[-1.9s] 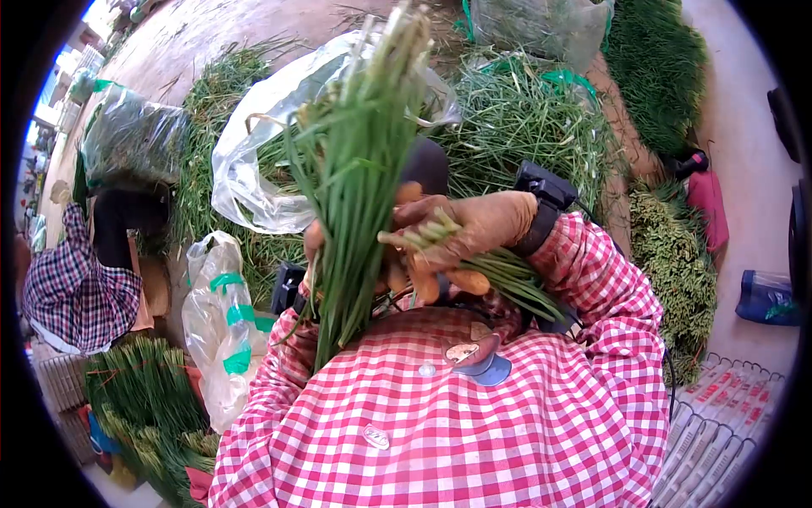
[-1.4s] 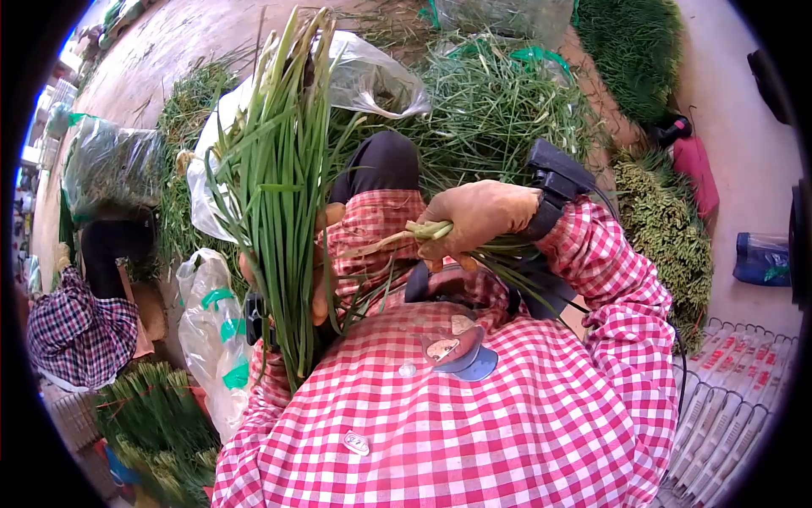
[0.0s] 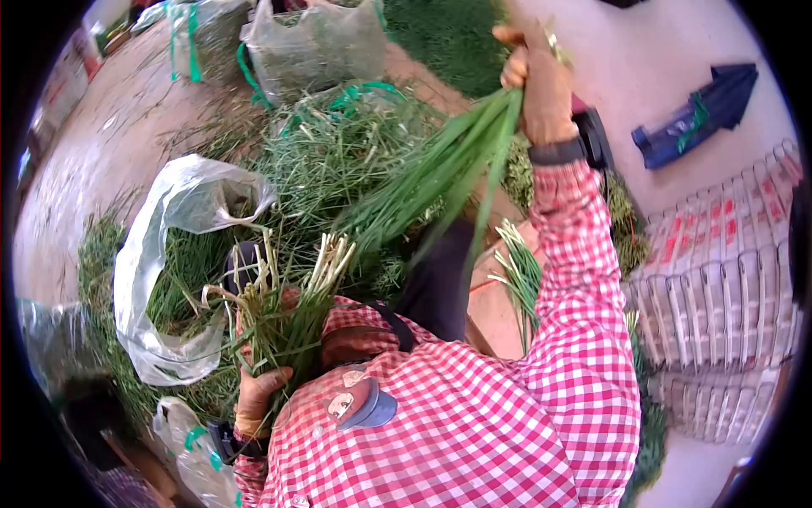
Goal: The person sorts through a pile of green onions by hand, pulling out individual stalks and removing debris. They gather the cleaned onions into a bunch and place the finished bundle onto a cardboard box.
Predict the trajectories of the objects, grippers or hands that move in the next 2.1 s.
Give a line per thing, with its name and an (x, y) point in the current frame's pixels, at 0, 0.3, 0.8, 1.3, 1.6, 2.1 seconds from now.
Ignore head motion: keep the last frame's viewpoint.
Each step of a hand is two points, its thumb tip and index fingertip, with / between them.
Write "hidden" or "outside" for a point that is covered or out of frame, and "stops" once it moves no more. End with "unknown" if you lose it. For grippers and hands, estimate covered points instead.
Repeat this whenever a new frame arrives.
large bunch of untrimmed green onions: (285, 324) (281, 309) (281, 299) (280, 302) (284, 307) (259, 311)
bunch of cleaned green onions: (450, 159) (579, 156) (617, 338) (568, 312) (519, 319) (517, 288)
left hand: (279, 373)/(268, 344) (253, 370)/(246, 348) (250, 357)/(243, 334) (250, 356)/(243, 331) (256, 356)/(252, 328) (256, 379)/(247, 336)
right hand: (531, 26)/(495, 30) (683, 82)/(676, 91) (559, 254)/(569, 252) (489, 278)/(504, 269) (498, 264)/(503, 263) (495, 221)/(509, 211)

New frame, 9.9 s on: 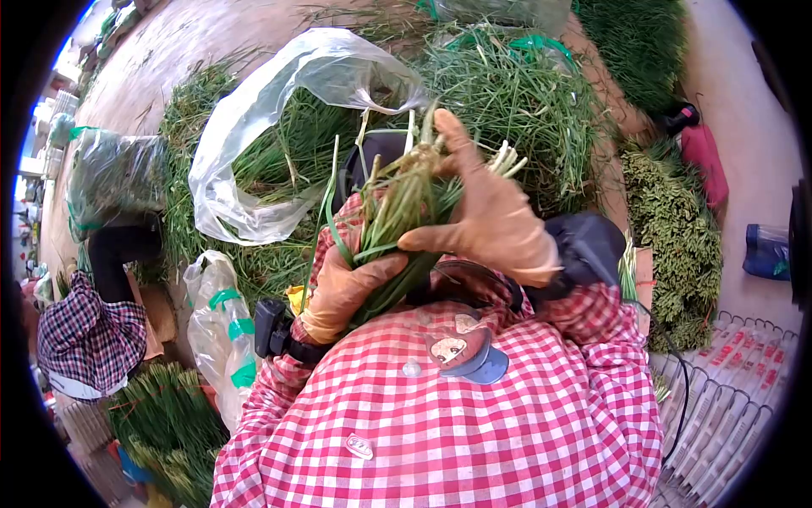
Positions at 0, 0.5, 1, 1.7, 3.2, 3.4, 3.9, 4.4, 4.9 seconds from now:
large bunch of untrimmed green onions: (400, 216) (422, 238) (421, 203) (489, 178) (412, 218) (410, 223) (401, 212) (424, 208) (430, 206)
left hand: (396, 265)/(390, 232) (382, 293)/(386, 250) (420, 230)/(415, 196) (382, 186)/(389, 153) (414, 292)/(416, 244) (412, 293)/(414, 247) (398, 307)/(402, 262) (397, 308)/(403, 270) (403, 307)/(408, 273)
right hand: (410, 238)/(445, 126) (554, 106)/(553, 87) (483, 258)/(451, 216) (520, 188)/(451, 162) (477, 196)/(482, 194) (485, 165)/(490, 172) (565, 155)/(574, 148) (488, 139)/(490, 134) (472, 151)/(492, 120)

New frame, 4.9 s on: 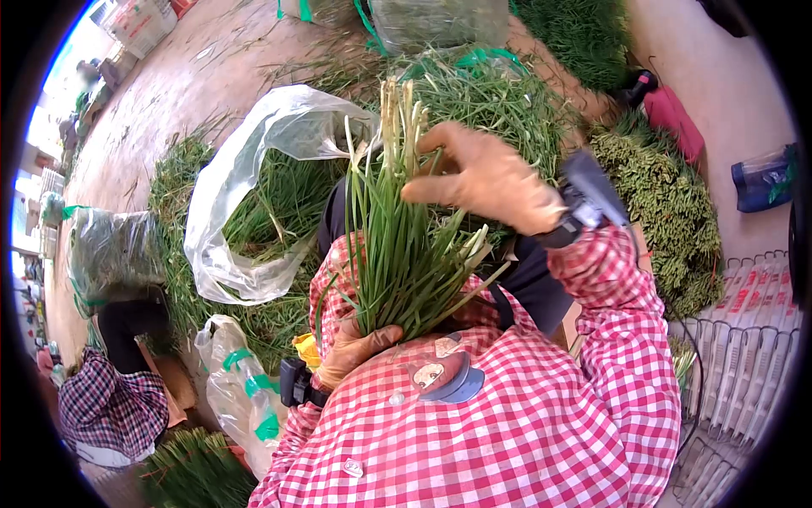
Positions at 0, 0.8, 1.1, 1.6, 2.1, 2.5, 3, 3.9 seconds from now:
large bunch of untrimmed green onions: (400, 235) (417, 239) (420, 252) (429, 245) (423, 255) (386, 252) (359, 244) hidden
left hand: (394, 332)/(394, 300) (384, 323)/(389, 302) (385, 322)/(391, 304) (379, 316)/(388, 300) (357, 306)/(363, 295) (351, 260)/(362, 253) (342, 250)/(356, 242) unknown
right hand: (418, 176)/(434, 143) (533, 27)/(535, 19) (400, 200)/(406, 170) (534, 0)/(541, 15) (440, 133)/(442, 131) (531, 125)/(532, 116) (408, 281)/(399, 243) (422, 279)/(427, 252)

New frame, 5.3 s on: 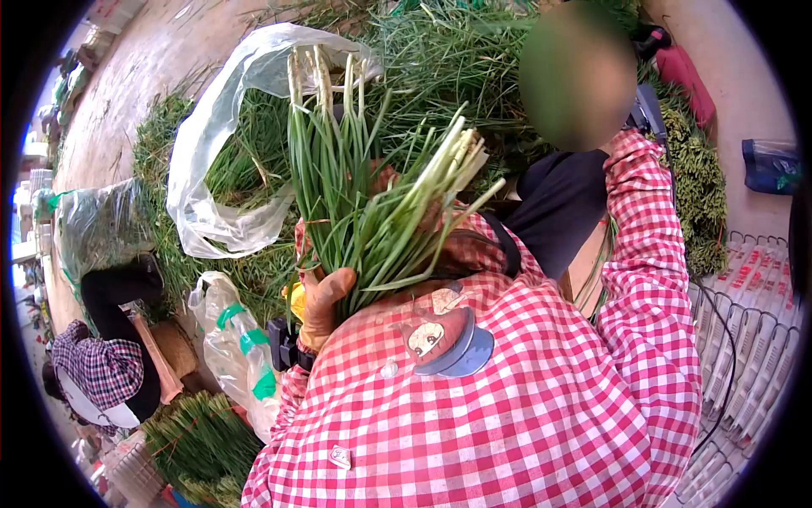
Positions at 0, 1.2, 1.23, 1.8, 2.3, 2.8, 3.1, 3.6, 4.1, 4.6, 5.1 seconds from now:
large bunch of untrimmed green onions: hidden hidden hidden (350, 202) (346, 209) (324, 203) (328, 199) (331, 207) (320, 200) (305, 197) (321, 166)
right hand: (575, 42)/(587, 45) (451, 178)/(441, 164) (458, 170)/(449, 158) (457, 144)/(457, 90) (437, 121)/(421, 107) (482, 90)/(473, 74) (386, 214)/(389, 178) (498, 88)/(493, 78) (410, 171)/(397, 150) (449, 145)/(425, 130) (427, 170)/(384, 95)

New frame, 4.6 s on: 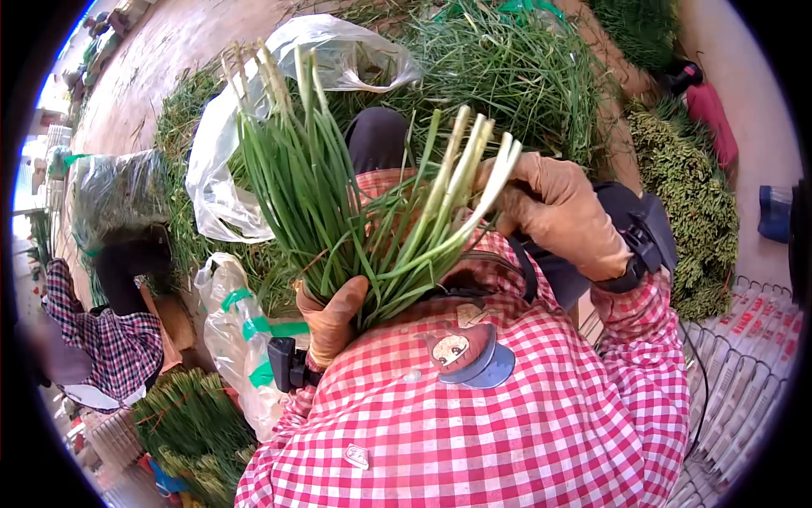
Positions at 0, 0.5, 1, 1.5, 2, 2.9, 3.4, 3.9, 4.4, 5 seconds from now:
large bunch of untrimmed green onions: (343, 210) (364, 183) (375, 197) (376, 207) (349, 192) (312, 151) (347, 162) (347, 175) (360, 191) (349, 193)
small bunch of cleaned green onions: hidden hidden hidden hidden hidden (535, 111) (515, 88) (509, 98) (524, 94) (544, 65)
left hand: (346, 286)/(333, 252) (372, 296)/(355, 254) (353, 274)/(354, 247) (311, 260)/(324, 245) (320, 258)/(325, 236) (310, 297)/(332, 273) (329, 306)/(342, 276) (313, 306)/(335, 268) (312, 310)/(333, 266) (304, 316)/(328, 278)
right hand: (498, 189)/(476, 169) (478, 218)/(439, 125) (501, 193)/(503, 198) outside (472, 277)/(431, 171) (505, 32)/(505, 42) (461, 72)/(469, 32) (471, 96)/(460, 74) (487, 116)/(465, 107) (519, 53)/(514, 35)

